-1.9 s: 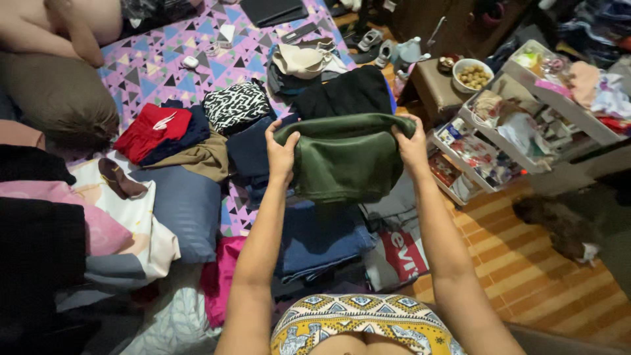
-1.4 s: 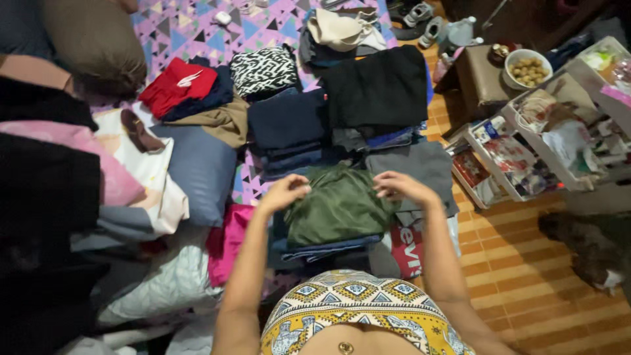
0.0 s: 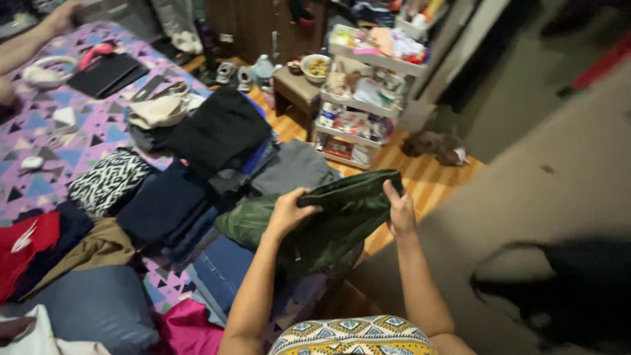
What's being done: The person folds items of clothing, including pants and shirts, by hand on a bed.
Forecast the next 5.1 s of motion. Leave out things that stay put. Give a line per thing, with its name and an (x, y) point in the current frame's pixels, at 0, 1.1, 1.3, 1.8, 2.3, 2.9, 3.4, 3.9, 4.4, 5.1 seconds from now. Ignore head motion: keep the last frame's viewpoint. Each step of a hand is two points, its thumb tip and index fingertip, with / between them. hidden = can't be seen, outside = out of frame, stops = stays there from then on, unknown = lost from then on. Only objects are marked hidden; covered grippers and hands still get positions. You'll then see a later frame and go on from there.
dark olive green shorts: (320, 222) (458, 342) (430, 324) (428, 302) (407, 316) (418, 310) (382, 311) (366, 305) (346, 294) (284, 232)
left hand: (317, 207)/(309, 194) (386, 211)/(376, 193) (376, 218)/(361, 208) (356, 240)/(345, 221) (348, 230)/(339, 223) (371, 263)/(368, 232) (306, 239)/(329, 242) (315, 281)/(319, 269) (303, 252)/(307, 251) (219, 226)/(203, 209)
right hand: (388, 184)/(381, 182) (498, 240)/(505, 222) (477, 251)/(477, 240) (494, 225)/(481, 227) (453, 238)/(456, 237) (422, 270)/(448, 248) (415, 242)/(398, 243) (407, 260)/(398, 256) (395, 241)/(393, 241) (343, 176)/(354, 151)

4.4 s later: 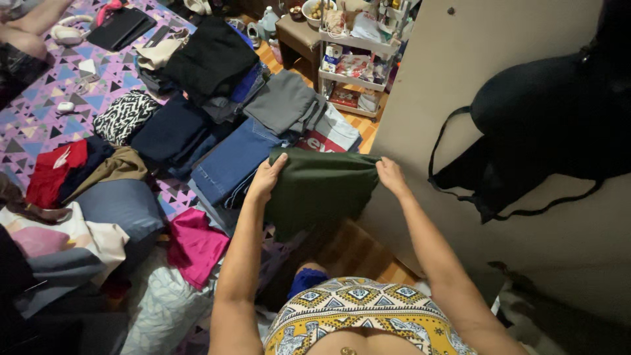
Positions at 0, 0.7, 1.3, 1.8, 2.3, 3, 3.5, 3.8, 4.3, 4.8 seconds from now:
dark olive green shorts: (320, 185) (255, 111) (222, 67) (210, 52) (215, 57) (196, 49) stops
navy shorts with white wing logo: (97, 151) (97, 151) (97, 151) (97, 151) (97, 151) (97, 151) (97, 151) (97, 151) (97, 151) (124, 161)
navy shorts with small white print: hidden hidden (87, 170) (87, 170) (87, 170) (87, 170) (87, 170) (87, 170) (118, 174) (141, 190)
left hand: (285, 156)/(290, 159) (204, 121)/(190, 106) (213, 101)/(187, 84) (208, 74)/(178, 62) (223, 79)/(207, 70) (179, 144)/(158, 143) (120, 185)/(98, 183) (94, 177)/(63, 182) (78, 180)/(69, 195) (94, 186)/(88, 196)
right hand: (377, 156)/(376, 159) (316, 83)/(325, 57) (264, 55)/(266, 9) (218, 59)/(215, 36) (217, 67)/(218, 46) (180, 121)/(169, 110) (138, 183)/(124, 174) (123, 187)/(115, 179) (130, 196)/(130, 190) (136, 150)/(137, 148)

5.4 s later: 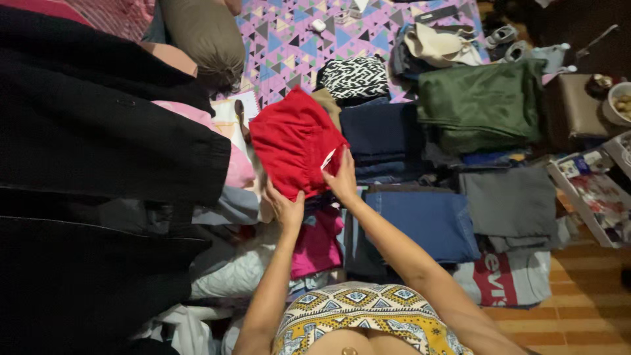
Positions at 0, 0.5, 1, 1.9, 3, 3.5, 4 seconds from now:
red shorts with white logo: (296, 143) (298, 158) (450, 225) outside outside outside (512, 267)
navy shorts with white wing logo: hidden hidden (459, 205) (371, 145) stops
navy shorts with small white print: (315, 201) (322, 191) (328, 181) stops
left hand: (302, 190)/(273, 177) (302, 170)/(307, 151) (464, 217)/(463, 199) (484, 330)/(502, 328) (442, 292)/(445, 294) (449, 276)/(451, 266) (452, 213)/(451, 191)
right hand: (322, 172)/(344, 145) (306, 200)/(310, 184) (433, 205)/(452, 183) outside (560, 351)/(532, 333) (558, 320)/(553, 304) (566, 239)/(568, 224)

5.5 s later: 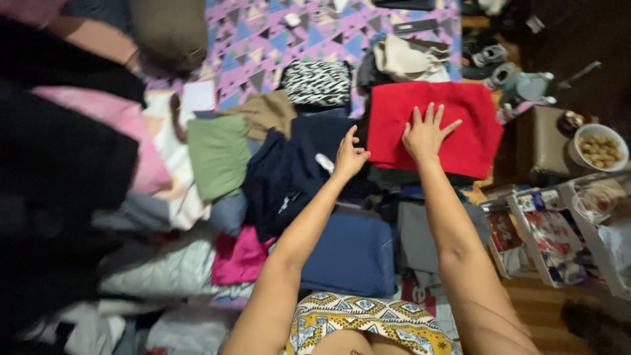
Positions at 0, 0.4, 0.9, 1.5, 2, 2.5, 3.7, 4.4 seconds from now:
red shorts with white logo: (434, 128) (412, 137) stops
light green shorts: (218, 155) (218, 155) (218, 155) (220, 146) (205, 153) (304, 189) outside (347, 326)
left hand: (368, 153)/(353, 125) (260, 161)/(240, 144) (337, 149)/(334, 130) (239, 162)/(219, 151) (223, 171)/(190, 160) (312, 249)/(320, 238) (350, 345)/(341, 325) (314, 311)/(320, 283)
right hand: (404, 126)/(414, 108) (328, 160)/(327, 142) (407, 155)/(412, 139) (293, 200)/(288, 183) (284, 212)/(283, 196) (367, 198)/(323, 187) (399, 329)/(385, 303) (395, 326)/(391, 298)

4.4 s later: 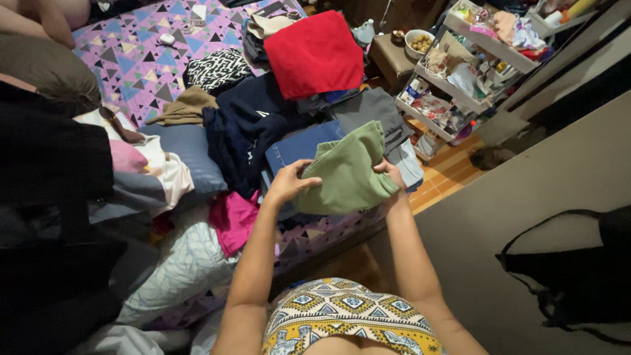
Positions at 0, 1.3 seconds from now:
light green shorts: (345, 174) (366, 176)
left hand: (318, 180)/(312, 163) (351, 197)/(357, 188)
right hand: (377, 169)/(365, 154) (392, 169)/(396, 138)

